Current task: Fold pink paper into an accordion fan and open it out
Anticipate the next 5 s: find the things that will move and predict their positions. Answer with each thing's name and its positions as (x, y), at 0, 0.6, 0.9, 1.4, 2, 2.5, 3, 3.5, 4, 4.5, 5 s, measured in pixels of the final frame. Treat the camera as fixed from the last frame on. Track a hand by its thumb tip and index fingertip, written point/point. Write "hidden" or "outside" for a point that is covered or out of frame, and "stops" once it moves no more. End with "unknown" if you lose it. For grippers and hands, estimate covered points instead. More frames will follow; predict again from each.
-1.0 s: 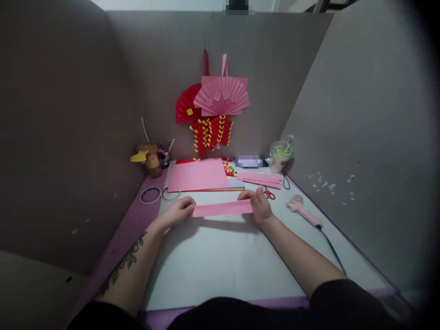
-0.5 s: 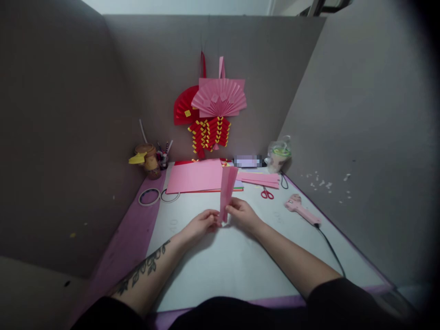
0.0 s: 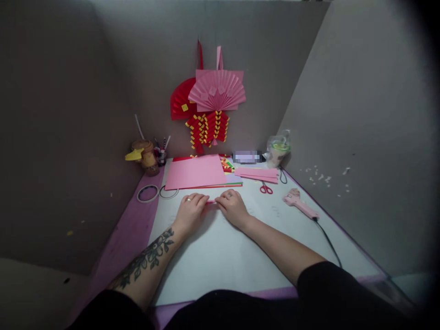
left hand: (206, 208)/(209, 200) (204, 211)/(204, 212) (207, 210)/(208, 212) (187, 211)/(190, 214) (196, 206)/(196, 210) (196, 206)/(193, 210) (193, 207)/(188, 211) (187, 207)/(190, 204) (198, 210)/(201, 210) (198, 209)/(201, 210) (198, 211)/(205, 208)
right hand: (218, 201)/(216, 201) (219, 208)/(219, 208) (213, 208)/(213, 210) (230, 206)/(229, 208) (224, 202)/(225, 206) (225, 201)/(228, 205) (226, 201)/(231, 204) (232, 201)/(235, 202) (229, 201)/(229, 204) stops

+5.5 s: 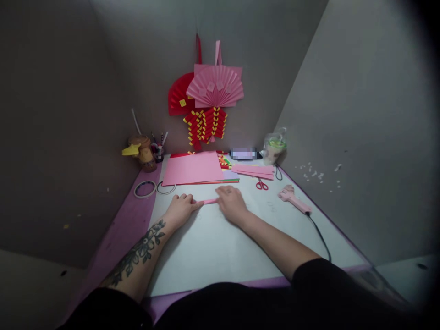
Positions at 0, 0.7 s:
left hand: (195, 207)/(204, 203) (178, 211)/(179, 213)
right hand: (218, 200)/(215, 192) (223, 209)/(226, 200)

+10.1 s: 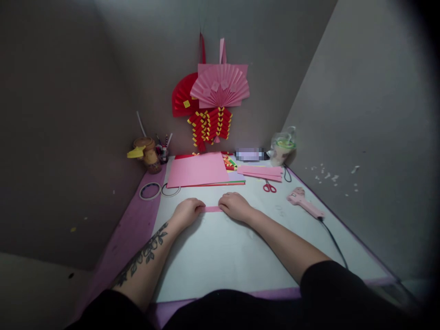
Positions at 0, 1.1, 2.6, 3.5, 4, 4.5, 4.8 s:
left hand: (201, 208)/(206, 208) (188, 205)/(191, 207) (188, 211)/(188, 214) (190, 215)/(196, 203) (193, 209)/(195, 203) (207, 214)/(203, 207) (188, 213)/(189, 210)
right hand: (220, 205)/(221, 208) (231, 202)/(231, 204) (217, 215)/(211, 204) (205, 216)/(201, 203) (234, 212)/(230, 203) stops

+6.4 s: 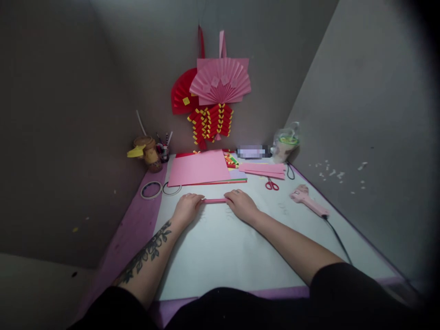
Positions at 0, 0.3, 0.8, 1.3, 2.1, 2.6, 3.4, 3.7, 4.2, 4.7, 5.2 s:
folded pink paper strip: (214, 201) (215, 201) (218, 200) (221, 197) (216, 194) (197, 198) (215, 220) (214, 222) (217, 223) (215, 228) (214, 231)
left hand: (202, 201)/(205, 198) (204, 203)/(204, 203) (205, 204)/(206, 206) (201, 203)/(201, 210) (188, 197)/(192, 196) (197, 193)/(201, 192) (223, 216)/(222, 226) (224, 218)/(224, 226) (226, 219)/(223, 229) (223, 214)/(226, 224) (223, 217)/(226, 226)
right hand: (227, 200)/(225, 198) (228, 198)/(227, 200) (227, 198)/(227, 201) (239, 191)/(240, 196) (244, 185)/(245, 191) (216, 220)/(220, 225) (228, 202)/(225, 200) (228, 203)/(226, 201) (229, 206)/(225, 203) stops

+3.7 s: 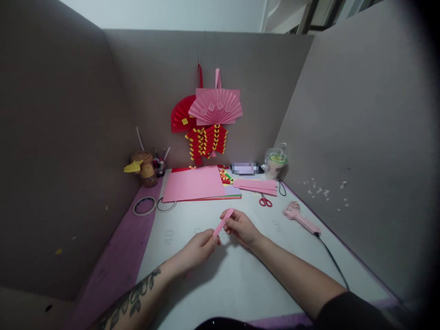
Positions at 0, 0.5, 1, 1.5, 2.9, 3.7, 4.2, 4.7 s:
folded pink paper strip: (210, 241) (213, 242) (211, 248) (210, 251) (210, 249) (211, 242) (205, 239) (213, 248)
left hand: (220, 237)/(220, 245) (222, 238)/(219, 249) (219, 232)/(222, 243) (219, 235)/(222, 246) (221, 240)/(221, 252) (208, 225)/(211, 224) (200, 219)/(201, 218) (203, 221)/(204, 221)
right hand: (224, 220)/(222, 219) (225, 223)/(221, 220) (222, 225)/(218, 223) (223, 226)/(221, 223) (216, 233)/(220, 235) (215, 242)/(206, 235) (219, 268)/(209, 269) (215, 255)/(207, 255)

